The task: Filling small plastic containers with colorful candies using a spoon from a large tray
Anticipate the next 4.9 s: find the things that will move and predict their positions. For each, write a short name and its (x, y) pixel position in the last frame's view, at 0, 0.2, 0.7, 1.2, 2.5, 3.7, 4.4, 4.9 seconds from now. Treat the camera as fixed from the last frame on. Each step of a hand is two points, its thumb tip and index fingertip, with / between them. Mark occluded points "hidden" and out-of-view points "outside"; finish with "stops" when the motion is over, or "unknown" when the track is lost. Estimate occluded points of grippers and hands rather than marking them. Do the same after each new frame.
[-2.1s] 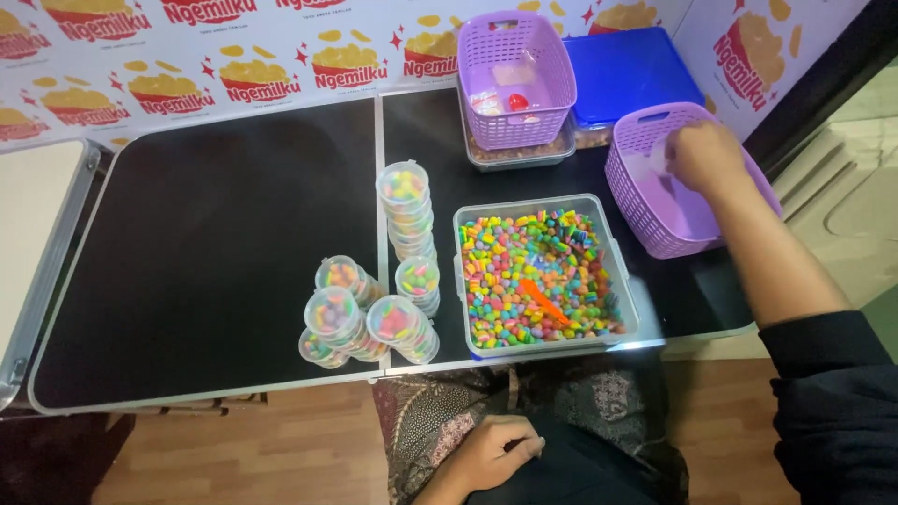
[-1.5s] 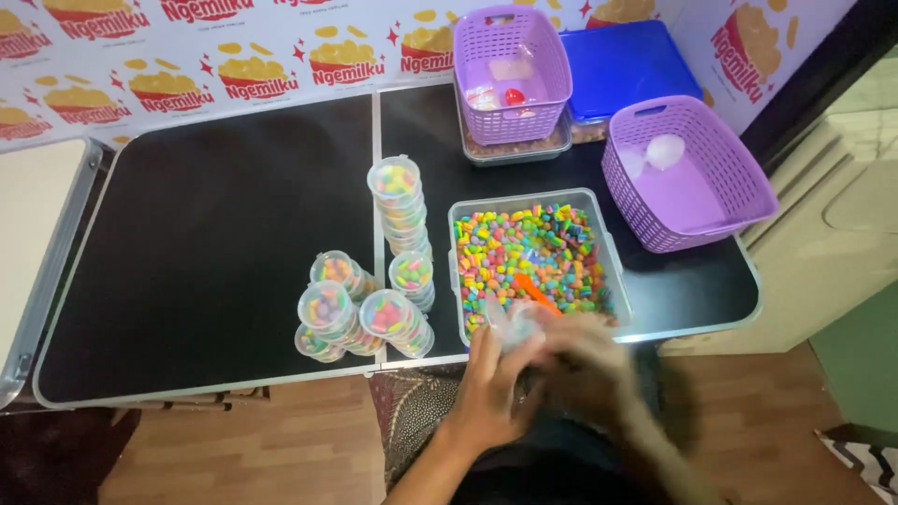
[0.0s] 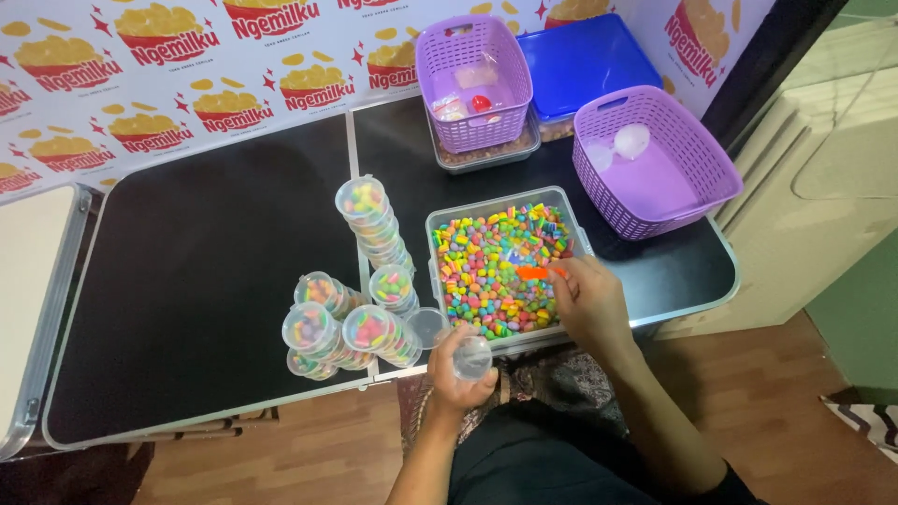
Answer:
orange-handled plastic spoon: (536, 272) (532, 261) (524, 250) (521, 252) (528, 262) (543, 242) (532, 256) (547, 274)
small clear plastic cup with hinged lid: (469, 356) (464, 355) (461, 352) (463, 356) (500, 258) (490, 262) (495, 274) (488, 292)
left hand: (499, 374)/(470, 327) (496, 376)/(467, 328) (496, 380)/(469, 329) (495, 377)/(468, 327) (519, 276)/(497, 230) (510, 277)/(485, 236) (510, 292)/(494, 247) (506, 310)/(488, 266)
right hand: (549, 275)/(546, 272) (555, 274)/(542, 262) (530, 259)/(530, 258) (535, 262)/(525, 261) (541, 246)/(547, 264) (571, 234)/(560, 253) (550, 256)/(549, 250) (565, 264)/(561, 257)

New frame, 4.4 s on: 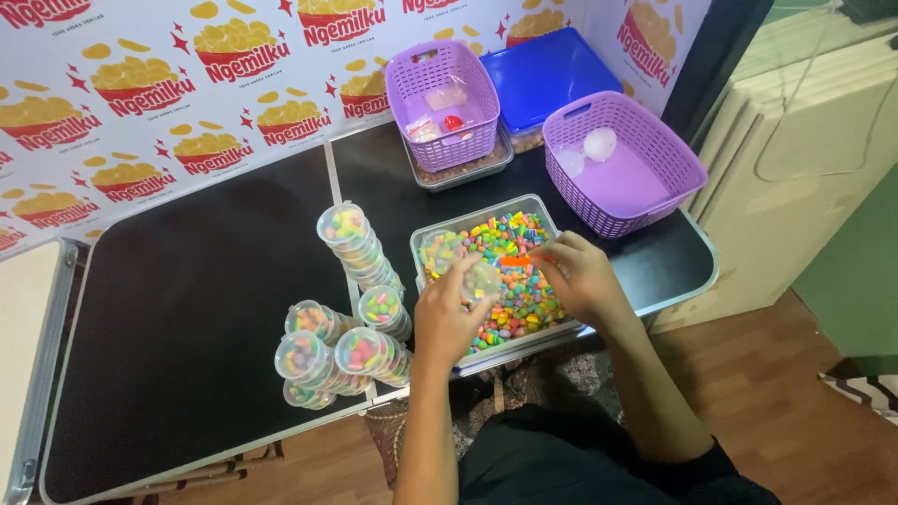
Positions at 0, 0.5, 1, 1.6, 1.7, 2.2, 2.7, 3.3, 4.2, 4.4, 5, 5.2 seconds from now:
orange-handled plastic spoon: (515, 261) (533, 278) (521, 273) (527, 263) (519, 274) (531, 274) (530, 275) (540, 296) (541, 296) (538, 297) stops
small clear plastic cup with hinged lid: (480, 282) (476, 301) stops
left hand: (498, 299)/(478, 257) (496, 317)/(474, 276) stops
right hand: (533, 260)/(531, 254) (549, 267)/(544, 260) (545, 276)/(539, 270) (543, 262)/(543, 265) (538, 274)/(539, 274) (544, 263)/(551, 271) (546, 269)/(547, 266) (565, 293)/(565, 299) (554, 283)/(549, 286) (557, 285)/(553, 285) (547, 294)/(547, 308) (551, 290)/(551, 300)

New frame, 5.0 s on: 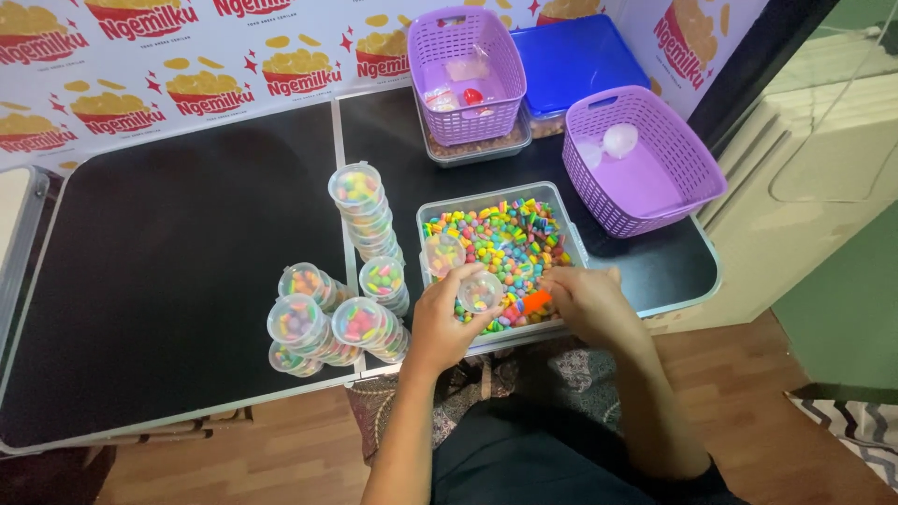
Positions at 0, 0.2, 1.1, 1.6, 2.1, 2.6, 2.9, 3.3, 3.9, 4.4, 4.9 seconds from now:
orange-handled plastic spoon: (537, 300) (540, 295) (505, 301) (517, 292) (540, 244) (539, 258) (533, 259) (539, 274) (531, 251) (531, 262) (531, 267)
right hand: (550, 287)/(548, 300) (557, 282)/(555, 293) (531, 300)/(521, 299) (539, 291)/(537, 295) (553, 246)/(552, 242) (554, 244)/(569, 253) (538, 258)/(556, 266) (554, 261)/(568, 278) (545, 255)/(550, 253) (547, 246)/(559, 261) (542, 263)/(546, 271)

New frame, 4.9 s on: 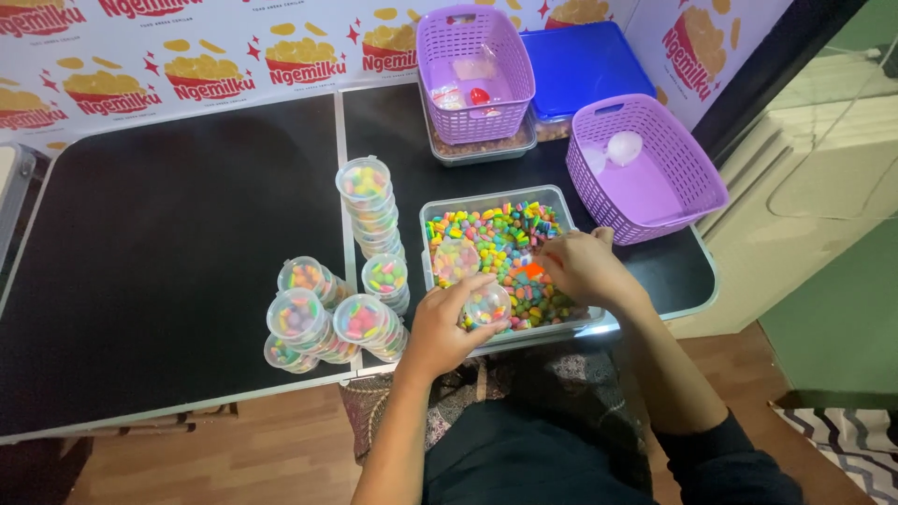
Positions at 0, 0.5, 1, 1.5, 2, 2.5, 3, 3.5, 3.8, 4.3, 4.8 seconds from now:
orange-handled plastic spoon: (533, 269) (534, 252) (528, 264) (542, 257) (498, 302) (510, 291) (548, 236) (536, 252) (526, 248) (528, 255) (532, 262)
right hand: (544, 265)/(548, 273) (547, 251)/(556, 255) (533, 254)/(550, 265) (556, 244)/(557, 261) (499, 303)/(499, 302) (519, 294)/(519, 295) (560, 241)/(559, 241) (548, 252)/(558, 256) (535, 250)/(542, 251) (532, 248)/(537, 253) (541, 250)/(547, 264)

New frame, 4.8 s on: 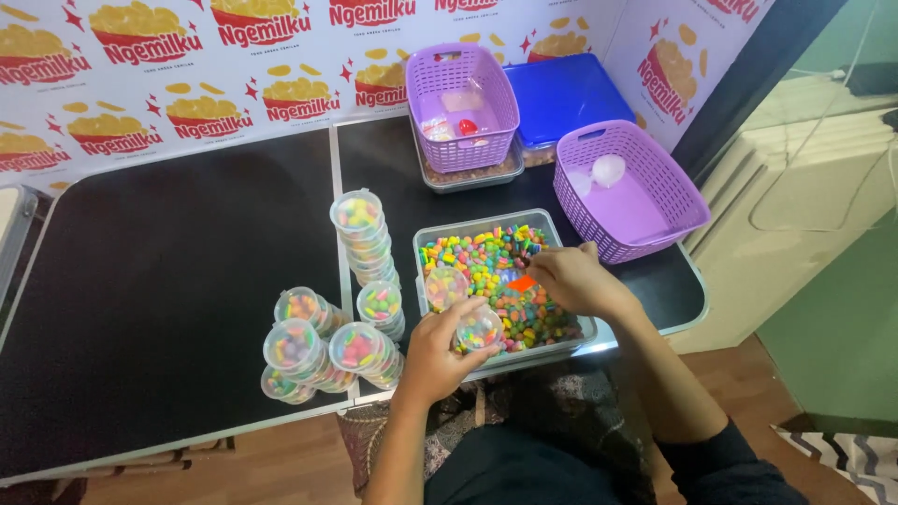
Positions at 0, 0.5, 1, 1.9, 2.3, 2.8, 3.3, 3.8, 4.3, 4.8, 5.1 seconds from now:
orange-handled plastic spoon: (523, 283) (513, 265) (524, 284) (507, 320) (490, 318) (532, 272) (524, 257) (518, 256) (521, 280) stops
right hand: (532, 272)/(538, 285) (524, 267)/(530, 264) (526, 273)/(530, 282) (507, 326)/(511, 322) (494, 314)/(487, 306) (548, 274)/(549, 263) (533, 259)/(536, 254) (525, 261)/(528, 257) (521, 269)/(534, 273) (524, 260)/(534, 275) (521, 262)/(529, 270)

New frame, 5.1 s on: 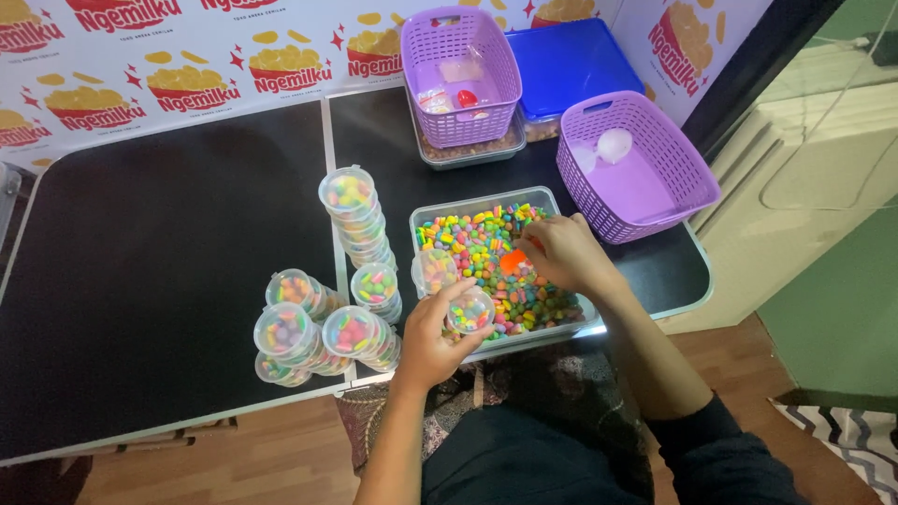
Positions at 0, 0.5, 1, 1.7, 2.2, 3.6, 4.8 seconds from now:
orange-handled plastic spoon: (514, 260) (499, 258) (505, 256) (479, 293) (472, 296) (543, 274) (513, 269)
right hand: (521, 243)/(529, 251) (511, 244)/(518, 252) (510, 244)/(517, 256) (490, 295)/(501, 289) (485, 302)/(493, 297) (548, 267)/(550, 260) (528, 261)/(538, 271)

